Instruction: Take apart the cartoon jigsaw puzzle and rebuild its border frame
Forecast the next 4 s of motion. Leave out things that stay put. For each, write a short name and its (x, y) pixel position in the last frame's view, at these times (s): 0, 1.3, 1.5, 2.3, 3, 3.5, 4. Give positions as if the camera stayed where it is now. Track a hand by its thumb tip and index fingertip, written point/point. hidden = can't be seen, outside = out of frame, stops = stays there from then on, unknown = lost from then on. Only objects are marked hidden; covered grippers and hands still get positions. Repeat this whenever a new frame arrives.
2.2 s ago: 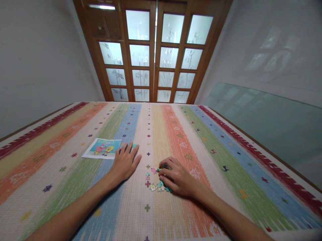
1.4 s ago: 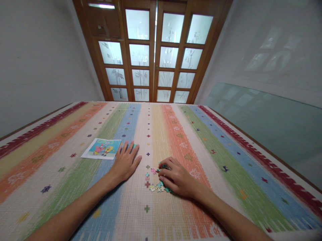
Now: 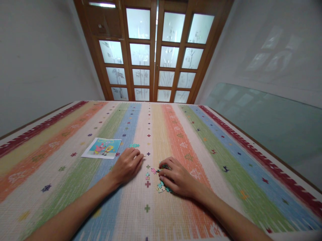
pale multicolored puzzle piece: (144, 158) (142, 147) stops
left hand: (142, 158)/(143, 161) (143, 154)/(143, 151) (143, 154)/(144, 150) (143, 155)/(144, 151) (150, 174)/(152, 172) (158, 190)/(158, 189) (151, 189)/(154, 187)
right hand: (161, 177)/(159, 179) (161, 177)/(159, 179) (161, 177)/(159, 179) (161, 177)/(159, 179) (162, 178)/(158, 179) (166, 183)/(163, 186) (167, 179)/(160, 180)

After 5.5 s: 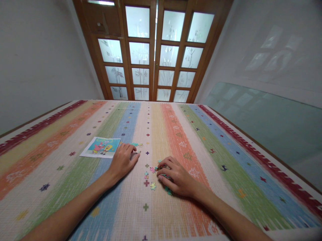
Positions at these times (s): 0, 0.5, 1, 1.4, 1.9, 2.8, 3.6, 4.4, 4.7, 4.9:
dark-patterned puzzle piece: (139, 153) (144, 149) (144, 145) (144, 144) (144, 145) hidden hidden hidden (143, 144) (143, 144)
left hand: (138, 154)/(135, 155) (147, 161)/(147, 156) (145, 156)/(146, 151) (144, 155)/(146, 150) (144, 156)/(145, 150) (144, 156)/(146, 152) (145, 156)/(145, 147) (145, 157)/(146, 149) (143, 157)/(145, 151) (148, 168)/(150, 165)

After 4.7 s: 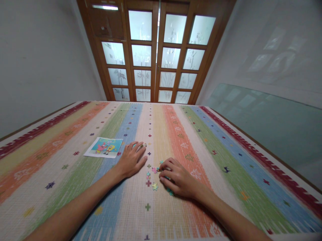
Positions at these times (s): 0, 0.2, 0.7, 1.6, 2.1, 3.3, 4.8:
teal puzzle piece: hidden hidden hidden hidden (160, 176) (132, 148) (130, 147)
left hand: (145, 157)/(147, 151) (150, 168)/(152, 165) (153, 179)/(156, 175) (156, 180)/(160, 176) (158, 181)/(158, 182) (131, 150)/(131, 151) (132, 151)/(132, 148)
right hand: (162, 178)/(159, 181) (162, 177)/(160, 179) (167, 168)/(163, 168) (166, 176)/(163, 178) (171, 176)/(168, 179) (165, 183)/(163, 187) (163, 182)/(164, 183)

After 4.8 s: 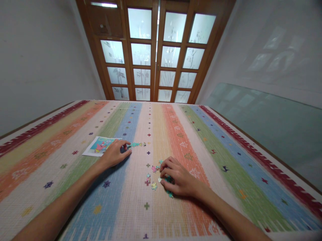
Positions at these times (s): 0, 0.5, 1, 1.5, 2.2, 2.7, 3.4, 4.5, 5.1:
light green puzzle piece: hidden (158, 177) (146, 157) (134, 153) (131, 150) (129, 150) hidden hidden hidden
left hand: (131, 151)/(131, 147) (158, 180)/(158, 180) (143, 158)/(142, 161) (133, 155)/(134, 153) (133, 150)/(132, 151) (132, 151)/(131, 148) (143, 159)/(143, 147) (145, 161)/(146, 148) (146, 162)/(148, 149)
right hand: (162, 181)/(163, 182) (162, 181)/(161, 182) (162, 178)/(160, 173) (163, 178)/(159, 174) (162, 177)/(158, 174) (166, 171)/(162, 170) (166, 167)/(164, 168) stops

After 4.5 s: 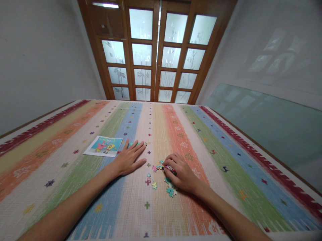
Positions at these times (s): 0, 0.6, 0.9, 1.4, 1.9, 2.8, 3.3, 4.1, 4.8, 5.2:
left hand: (146, 161)/(147, 148) (147, 162)/(149, 149) (147, 162)/(149, 148) (145, 160)/(145, 148) (147, 162)/(149, 149) (142, 157)/(142, 148) (147, 165)/(152, 157) (155, 177)/(157, 176) (155, 178)/(155, 176) (158, 177)/(163, 170)
right hand: (166, 167)/(164, 169) (166, 168)/(164, 170) (166, 167)/(163, 170) (166, 167)/(164, 170) (166, 168)/(164, 171) (166, 167)/(165, 171) (167, 168)/(164, 168) (167, 173)/(166, 173) (169, 173)/(167, 171) (165, 170)/(165, 173)

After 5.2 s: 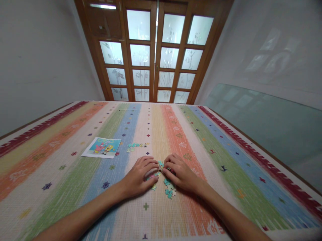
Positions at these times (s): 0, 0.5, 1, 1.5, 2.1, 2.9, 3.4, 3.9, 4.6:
cream puzzle piece: hidden hidden (156, 168) (134, 149) stops
left hand: (157, 177)/(162, 170) (158, 176)/(162, 171) (154, 169)/(158, 169) (133, 149)/(134, 150) (135, 153)/(138, 154) (140, 157)/(144, 157) (156, 181)/(163, 174) (155, 177)/(163, 172) (153, 173)/(158, 159)
right hand: (164, 170)/(164, 173) (168, 177)/(166, 180) (169, 174)/(166, 177) (166, 178)/(167, 180) (165, 182)/(166, 182) (171, 172)/(167, 171) (169, 177)/(167, 176) (170, 173)/(166, 170) (166, 171)/(165, 172)

